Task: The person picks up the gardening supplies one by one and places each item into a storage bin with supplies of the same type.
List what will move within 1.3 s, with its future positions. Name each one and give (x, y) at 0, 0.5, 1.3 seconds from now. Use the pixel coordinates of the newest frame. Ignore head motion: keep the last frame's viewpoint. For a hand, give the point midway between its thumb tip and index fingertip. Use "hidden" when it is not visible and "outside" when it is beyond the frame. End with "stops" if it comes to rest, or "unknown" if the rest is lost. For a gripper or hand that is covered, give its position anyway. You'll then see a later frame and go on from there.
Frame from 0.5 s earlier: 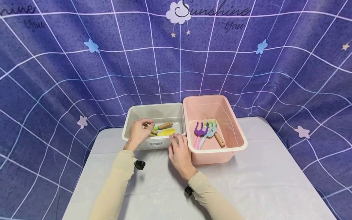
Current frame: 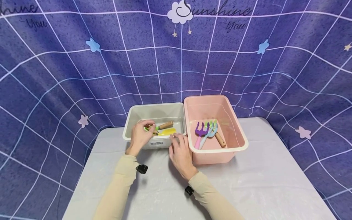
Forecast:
left hand: (151, 124) (154, 128) (154, 133)

